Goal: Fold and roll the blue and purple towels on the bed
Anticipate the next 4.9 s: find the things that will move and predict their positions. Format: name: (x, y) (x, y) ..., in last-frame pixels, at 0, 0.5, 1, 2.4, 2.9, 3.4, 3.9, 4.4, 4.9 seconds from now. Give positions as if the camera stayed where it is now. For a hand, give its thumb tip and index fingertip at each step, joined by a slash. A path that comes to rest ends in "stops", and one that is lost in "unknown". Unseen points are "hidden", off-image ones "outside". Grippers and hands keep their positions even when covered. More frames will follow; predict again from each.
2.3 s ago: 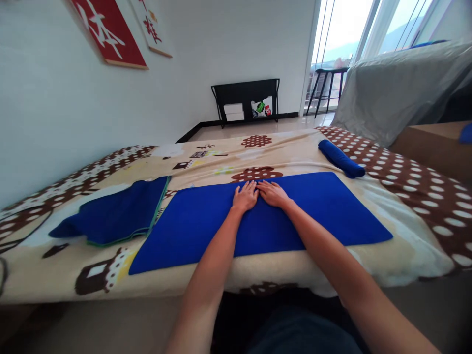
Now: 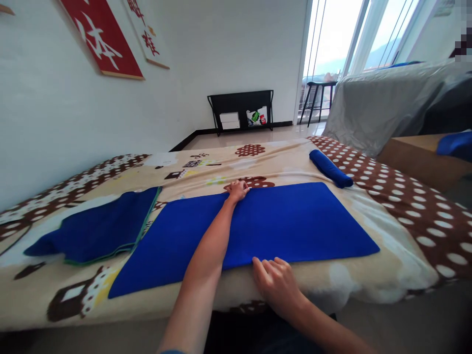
plain blue towel: (243, 226) (254, 204) (220, 156) (225, 155) (246, 190) (244, 167) (253, 222) (256, 235) (258, 232)
left hand: (250, 186)/(246, 182) (182, 131)/(179, 130) (93, 76)/(80, 66) (105, 106)/(97, 96) (166, 133)/(158, 131) (186, 184)/(182, 179) (194, 267)/(206, 262) (191, 290)/(203, 283) (252, 243)/(258, 225)
right hand: (260, 266)/(253, 261) (326, 149)/(322, 140) (312, 56)/(316, 56) (330, 58)/(321, 84) (300, 108)/(301, 117) unknown

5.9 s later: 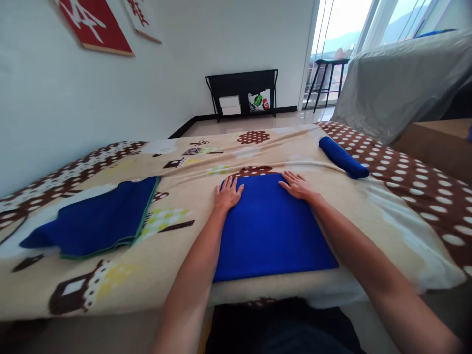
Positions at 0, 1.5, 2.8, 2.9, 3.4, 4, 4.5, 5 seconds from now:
left hand: (243, 186)/(238, 178) (264, 205)/(265, 191) (222, 294)/(237, 272) (214, 291)/(230, 274) (207, 277)/(213, 271) (212, 267)/(222, 262) (246, 291)/(251, 260) (271, 286)/(273, 261)
right hand: (278, 184)/(278, 175) (270, 200)/(268, 188) (331, 279)/(315, 259) (335, 276)/(319, 260) (337, 263)/(327, 258) (329, 251)/(324, 245) (310, 252)/(320, 247) (271, 286)/(259, 260)

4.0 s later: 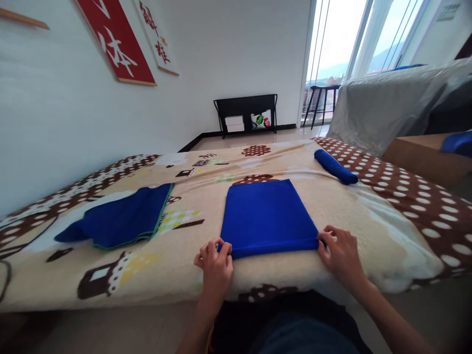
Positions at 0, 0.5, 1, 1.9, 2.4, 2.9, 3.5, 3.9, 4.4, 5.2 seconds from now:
left hand: (222, 255)/(230, 252) (251, 274)/(256, 247) (273, 270)/(275, 249) (220, 261)/(227, 253) (217, 256)/(221, 252) (214, 266)/(219, 265) (245, 268)/(253, 252) (254, 266)/(259, 245) (251, 255)/(253, 237) (223, 255)/(227, 237)
right hand: (323, 242)/(319, 237) (306, 242)/(315, 239) (273, 268)/(262, 246) (322, 249)/(313, 241) (325, 246)/(316, 241) (330, 248)/(327, 252) (300, 257)/(289, 247) (294, 256)/(284, 239) (295, 248)/(288, 233) (318, 241)/(311, 224)

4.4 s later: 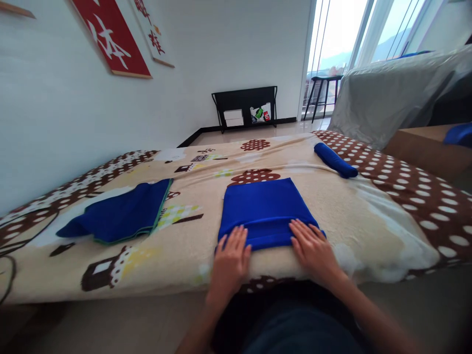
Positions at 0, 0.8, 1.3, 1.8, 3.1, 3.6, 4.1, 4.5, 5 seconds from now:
left hand: (249, 249)/(251, 231) (221, 249)/(225, 231) (222, 253)/(231, 244) (250, 235)/(259, 224) (230, 225)/(233, 215) (229, 243)/(238, 232) (223, 247)/(230, 242) (260, 240)/(264, 226) (257, 231)/(256, 219)
right hand: (292, 241)/(286, 227) (316, 235)/(309, 218) (320, 240)/(311, 234) (289, 229)/(281, 223) (298, 217)/(295, 206) (314, 231)/(301, 223) (311, 233)/(308, 235) (280, 237)/(271, 227) (275, 228)/(271, 219)

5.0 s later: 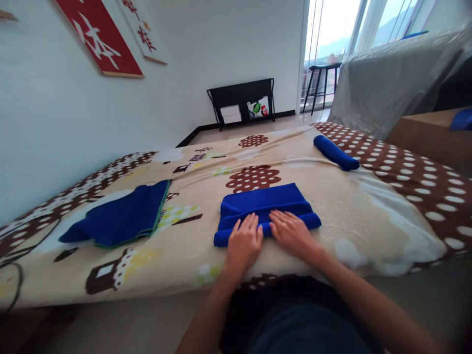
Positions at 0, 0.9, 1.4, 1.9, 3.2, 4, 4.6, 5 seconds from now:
plain blue towel: (264, 212) (263, 212) (263, 213) (263, 208) (262, 203) (262, 202) (264, 215) (263, 216)
left hand: (257, 228)/(256, 216) (239, 225)/(241, 213) (224, 231)/(225, 220) (228, 230)/(236, 225) (245, 209)/(246, 202) (229, 227)/(236, 214) (239, 226)/(244, 216) (235, 242)/(240, 222)
right hand: (276, 224)/(271, 215) (289, 215)/(285, 206) (310, 210)/(305, 202) (304, 214)/(299, 213) (276, 202)/(275, 197) (306, 210)/(296, 202) (296, 218)/(287, 210) (310, 226)/(294, 211)

